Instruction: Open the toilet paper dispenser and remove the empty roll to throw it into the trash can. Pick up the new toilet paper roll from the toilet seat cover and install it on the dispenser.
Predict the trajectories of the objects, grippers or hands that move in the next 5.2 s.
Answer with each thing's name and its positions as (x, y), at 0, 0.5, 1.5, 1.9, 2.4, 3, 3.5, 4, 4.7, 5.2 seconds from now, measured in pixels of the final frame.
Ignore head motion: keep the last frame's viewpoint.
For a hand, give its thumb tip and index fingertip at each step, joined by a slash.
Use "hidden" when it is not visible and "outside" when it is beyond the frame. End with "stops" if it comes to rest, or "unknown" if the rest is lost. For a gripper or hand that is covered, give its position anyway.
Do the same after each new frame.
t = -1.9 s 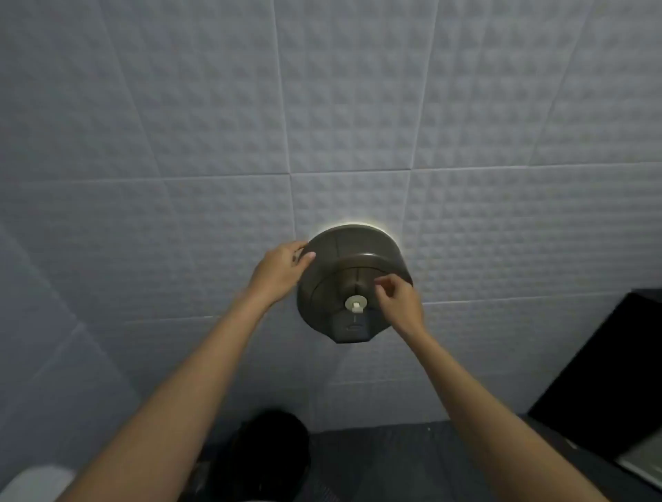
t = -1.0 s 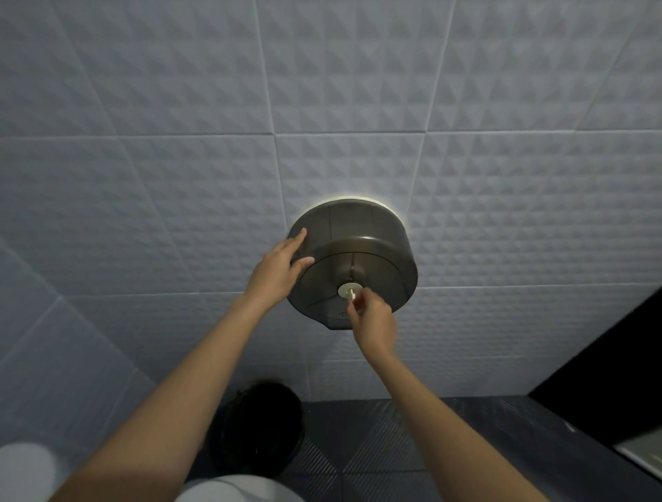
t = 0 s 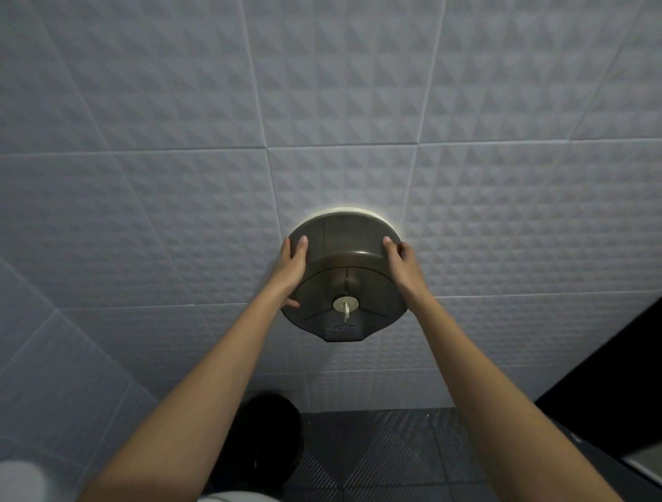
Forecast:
dark translucent dispenser cover: (345, 275) (352, 331) (345, 368) stops
empty cardboard roll core: hidden (342, 265) (342, 265) (342, 265) (340, 264) (333, 327) (263, 369) (271, 438) (262, 451) (262, 451)
left hand: (305, 235)/(289, 235) (303, 286)/(291, 299) (307, 400)/(286, 360) (296, 388)/(285, 357) (295, 388)/(283, 358) (242, 439)/(242, 407) outside/(181, 493) outside outside outside
right hand: (385, 236)/(397, 242) (392, 291)/(404, 290) (396, 393)/(411, 350) (354, 328)/(379, 300) (327, 270)/(357, 253) (315, 335)/(344, 319) (245, 381)/(258, 366) (254, 440)/(266, 430) (265, 454)/(269, 453) outside

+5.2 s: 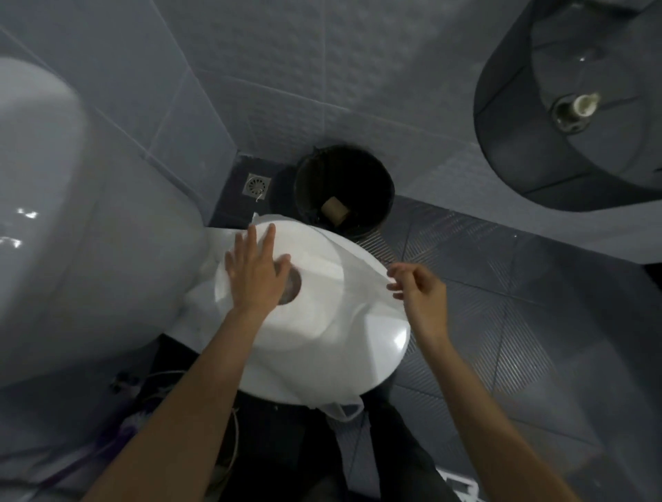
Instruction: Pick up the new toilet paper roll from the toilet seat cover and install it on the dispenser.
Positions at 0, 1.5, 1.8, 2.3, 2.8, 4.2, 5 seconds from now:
large white toilet paper roll: (286, 284) (334, 302) (356, 297) (379, 294) (434, 298) hidden outside
translucent white plastic bag: (310, 316) (283, 310) (279, 297) (285, 301) (301, 301) (357, 251) (357, 251)
left hand: (285, 255)/(269, 227) (273, 251)/(274, 253) (233, 243)/(231, 249) (305, 278)/(301, 263) (320, 302)/(292, 264) unknown
right hand: (402, 271)/(390, 271) (374, 292)/(386, 277) (370, 283)/(413, 271) (397, 294)/(438, 282) (451, 309)/(480, 301) unknown

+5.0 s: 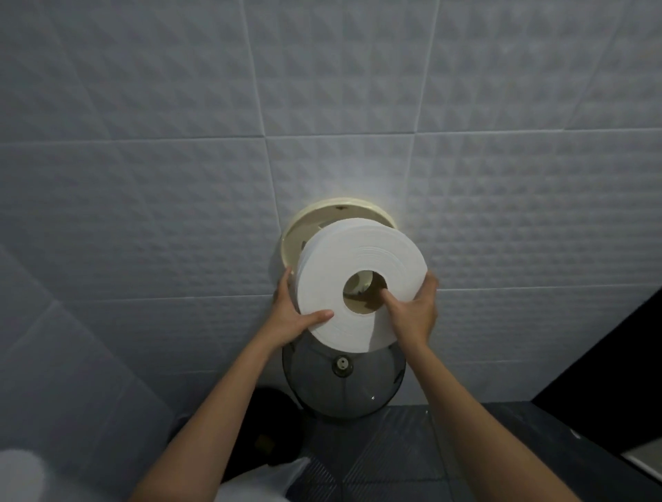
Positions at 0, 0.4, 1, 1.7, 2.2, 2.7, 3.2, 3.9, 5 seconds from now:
large white toilet paper roll: (361, 286) (346, 282) (345, 282) (343, 273) (342, 265) stops
left hand: (336, 312)/(289, 265) (328, 288)/(292, 242) (326, 281)/(289, 259) (323, 278)/(291, 249) (316, 273)/(300, 267) (324, 296)/(314, 293) (311, 284)/(297, 279) (309, 281)/(297, 277) (311, 279)/(294, 270)
right hand: (381, 290)/(418, 268) (364, 278)/(397, 242) (362, 265)/(395, 230) (363, 289)/(395, 269) (402, 274)/(378, 279) (381, 296)/(363, 308) (397, 270)/(391, 272) (376, 331)/(375, 335) (373, 280)/(395, 263)

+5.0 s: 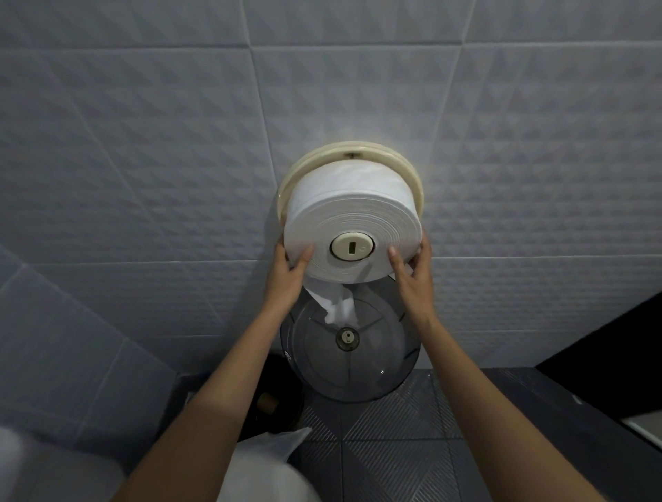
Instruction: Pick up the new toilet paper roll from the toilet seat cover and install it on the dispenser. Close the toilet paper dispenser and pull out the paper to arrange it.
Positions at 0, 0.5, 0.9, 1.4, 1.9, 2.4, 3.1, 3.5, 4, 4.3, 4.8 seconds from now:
left hand: (314, 245)/(293, 234) (304, 350)/(272, 332) (313, 351)/(288, 326) (302, 338)/(285, 328) (295, 333)/(278, 311) (343, 335)/(344, 302) (369, 324)/(349, 306) (373, 316)/(354, 289) (371, 310)/(353, 287) (375, 321)/(347, 304) (374, 321)/(351, 298)
right hand: (390, 247)/(418, 227) (391, 350)/(429, 337) (385, 364)/(423, 346) (348, 413)/(397, 333) (355, 408)/(384, 345) (356, 413)/(381, 349) (354, 408)/(381, 348) (357, 407)/(378, 351) (358, 402)/(380, 350) (356, 402)/(378, 350) (355, 402)/(376, 356)

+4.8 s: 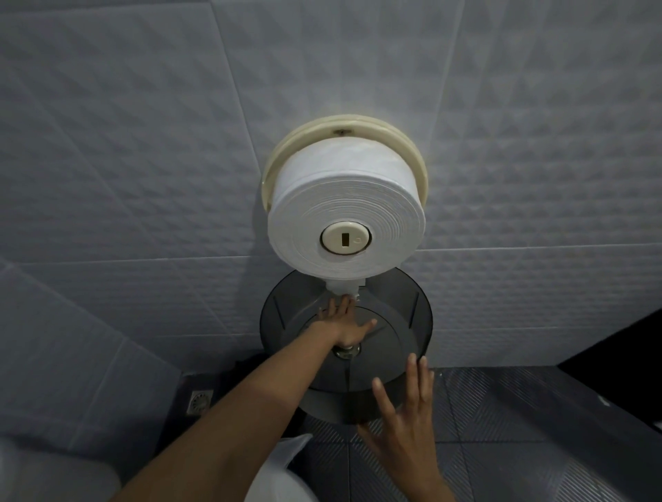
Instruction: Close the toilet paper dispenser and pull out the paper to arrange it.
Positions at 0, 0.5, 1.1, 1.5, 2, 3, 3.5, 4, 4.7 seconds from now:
dark translucent dispenser cover: (349, 348) (349, 347) (347, 347) (349, 346) (350, 346) (342, 337) (339, 248) (345, 223) (347, 218)
left hand: (375, 320)/(351, 296) (378, 322)/(359, 296) (375, 322)/(355, 296) (373, 304)/(353, 278) (379, 310)/(360, 283) (307, 324)/(303, 278) (315, 298)/(265, 215) (301, 227)/(268, 167) (298, 213)/(270, 158)
right hand: (350, 414)/(371, 364) (353, 415)/(370, 365) (352, 417)/(367, 364) (351, 414)/(369, 361) (353, 419)/(371, 363) (351, 396)/(381, 305) (349, 292)/(388, 195) (383, 212)/(411, 164) (386, 236)/(414, 206)

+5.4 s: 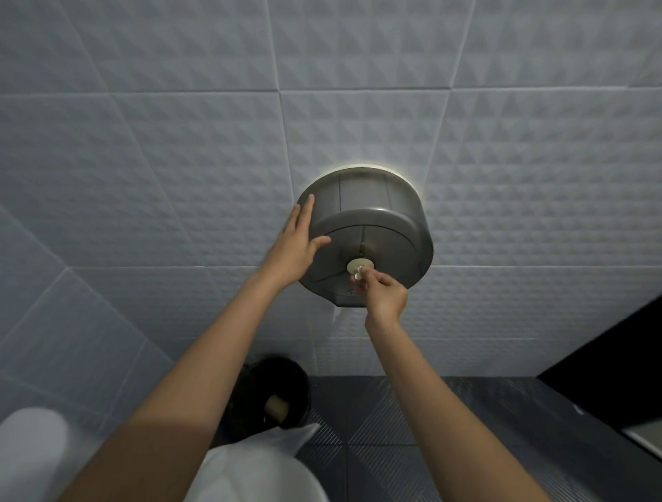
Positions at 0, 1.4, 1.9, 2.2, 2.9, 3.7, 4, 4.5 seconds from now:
dark translucent dispenser cover: (364, 236) (360, 254) (360, 254) (360, 254) (360, 254) (360, 254) (360, 254) hidden
left hand: (327, 235)/(307, 194) (328, 313)/(321, 296) (341, 306)/(338, 316) (346, 333)/(341, 345) (340, 377)/(339, 389) (333, 377)/(319, 363) (294, 394)/(292, 382) outside/(160, 499)
right hand: (361, 272)/(359, 274) (372, 298)/(377, 281) (375, 300)/(379, 283) (375, 302)/(377, 286) (349, 318)/(346, 324) (364, 350)/(372, 345) (341, 386)/(343, 380) (286, 435)/(306, 414)

